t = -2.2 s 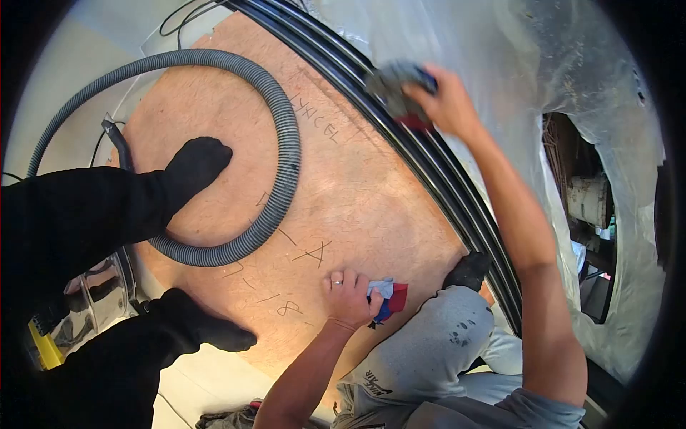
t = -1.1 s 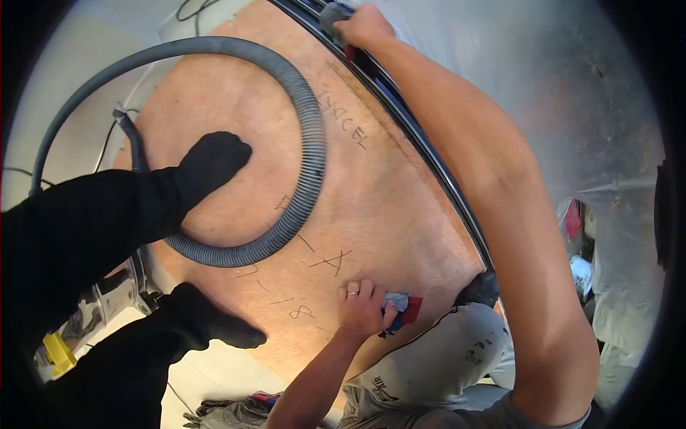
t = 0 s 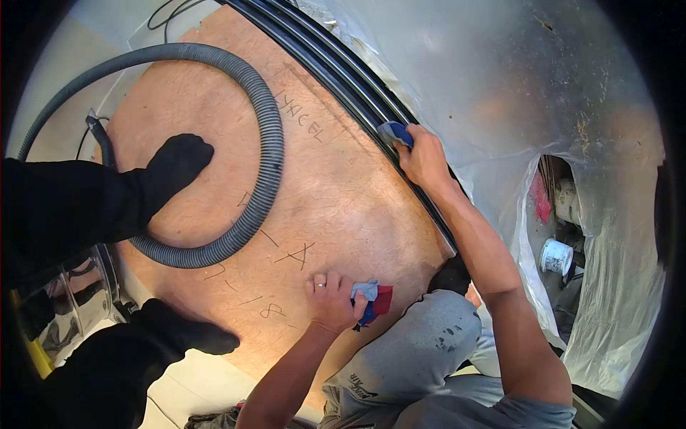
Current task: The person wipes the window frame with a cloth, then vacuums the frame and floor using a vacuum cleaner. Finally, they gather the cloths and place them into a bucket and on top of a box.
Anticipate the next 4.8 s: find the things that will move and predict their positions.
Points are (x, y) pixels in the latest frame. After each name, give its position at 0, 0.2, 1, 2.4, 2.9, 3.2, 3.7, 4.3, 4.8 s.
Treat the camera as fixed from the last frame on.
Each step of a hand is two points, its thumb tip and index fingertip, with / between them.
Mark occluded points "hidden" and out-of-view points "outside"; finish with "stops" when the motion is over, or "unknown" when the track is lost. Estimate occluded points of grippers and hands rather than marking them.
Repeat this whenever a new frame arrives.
grey, navy and red cloth: (394, 135) (378, 117) (409, 111) (366, 109) (401, 136) (368, 112) (436, 189) (477, 130) (457, 158)
right hand: (402, 143)/(405, 138) (388, 125)/(389, 117) (422, 119)/(422, 106) (381, 119)/(374, 109) (405, 145)/(405, 134) (385, 122)/(377, 110) (443, 183)/(444, 172) (489, 131)/(489, 123) (466, 168)/(469, 153)

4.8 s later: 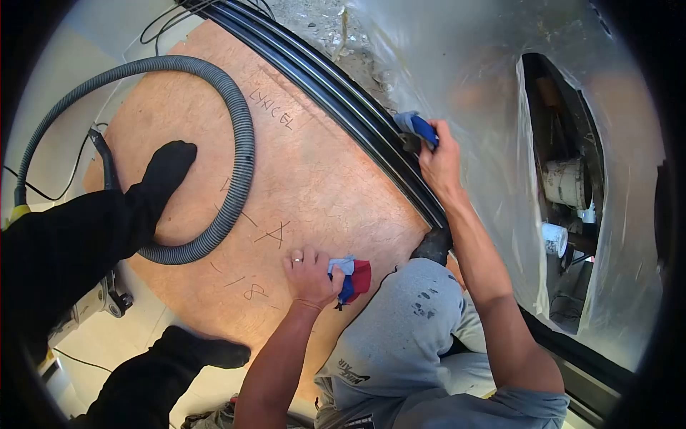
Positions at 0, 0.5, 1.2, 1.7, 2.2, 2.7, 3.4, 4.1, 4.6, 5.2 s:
grey, navy and red cloth: (417, 131) (385, 117) (310, 31) (394, 111) (389, 112) (388, 112) (303, 48) (341, 69) (293, 26) (383, 106)
right hand: (427, 139)/(427, 125) (396, 130)/(390, 114) (309, 29)/(314, 28) (391, 104)/(395, 99) (392, 120)/(395, 107) (387, 124)/(393, 115) (305, 50)/(320, 42) (340, 85)/(357, 78) (283, 32)/(290, 31) (386, 121)/(390, 104)

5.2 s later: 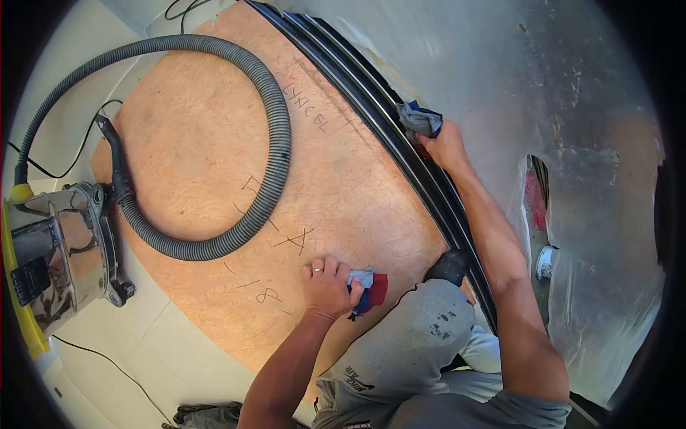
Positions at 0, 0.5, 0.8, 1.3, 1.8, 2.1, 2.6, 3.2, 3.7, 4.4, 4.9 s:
grey, navy and red cloth: (420, 121) (417, 122) (409, 112) (340, 37) (394, 101) (385, 103) (320, 9) (499, 295) (532, 385) hidden hidden
red, blue and light grey cloth: (368, 290) (368, 289) (368, 288) (368, 284) (367, 289) (368, 288) (367, 290) (365, 292) (366, 277) (366, 251) (378, 277)
left hand: (357, 280)/(344, 274) (357, 279)/(344, 276) (357, 278)/(344, 275) (357, 277)/(344, 275) (358, 280)/(344, 274) (357, 279)/(344, 275) (357, 280)/(344, 275) (358, 281)/(347, 272) (342, 262)/(338, 254) (340, 258)/(356, 244) (344, 291)/(367, 265)
right hand: (421, 136)/(427, 120) (421, 137)/(425, 125) (414, 128)/(422, 123) (343, 48)/(360, 42) (392, 108)/(396, 97) (387, 118)/(395, 107) (315, 8)/(315, 10) (519, 300)/(509, 286) (533, 398)/(525, 383) (507, 424)/outside (534, 409)/(535, 405)

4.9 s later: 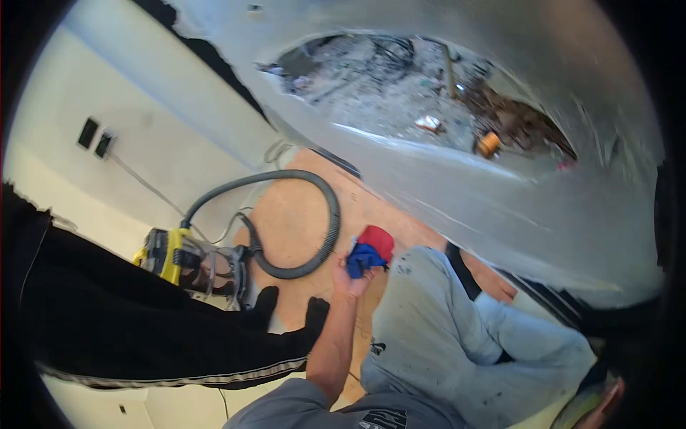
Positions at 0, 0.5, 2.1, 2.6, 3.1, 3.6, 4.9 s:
red, blue and light grey cloth: (369, 251) (344, 258) hidden hidden hidden hidden (408, 212)
left hand: (344, 254)/(361, 244) (331, 264)/(340, 256) unknown

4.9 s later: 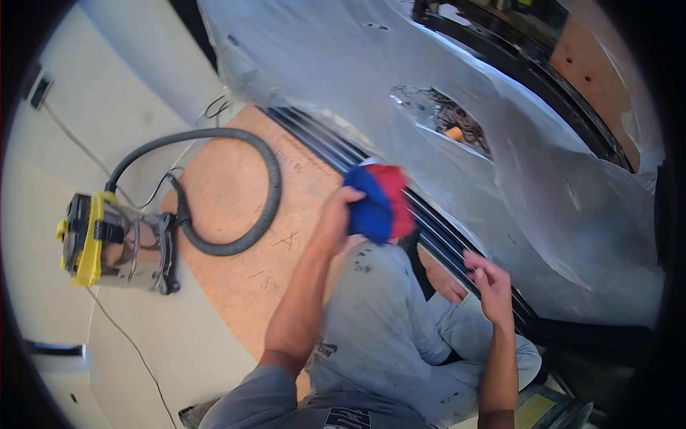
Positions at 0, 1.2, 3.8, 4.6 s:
red, blue and light grey cloth: (378, 202) (383, 200) hidden (368, 180)
left hand: (363, 194)/(377, 190) (219, 264)/(208, 266) unknown
right hand: (477, 271)/(470, 262) (392, 198)/(383, 190) unknown

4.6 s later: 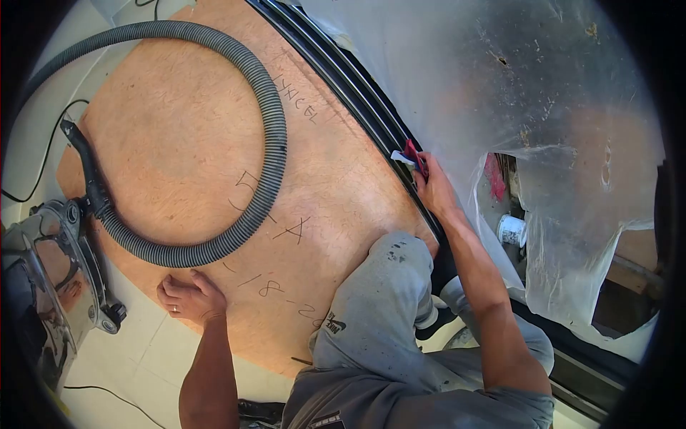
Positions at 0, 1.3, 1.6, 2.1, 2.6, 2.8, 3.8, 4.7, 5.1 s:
red, blue and light grey cloth: (411, 161) (389, 112) (399, 134) (349, 65) (320, 26) (386, 118) (377, 137) (356, 103) (304, 49)
right hand: (415, 173)/(416, 163) (389, 114)/(389, 105) (410, 148)/(408, 141) (353, 69)/(354, 66) (324, 18)/(323, 22) (389, 124)/(390, 122) (387, 150)/(379, 135) (367, 113)/(361, 103) (314, 58)/(309, 50)

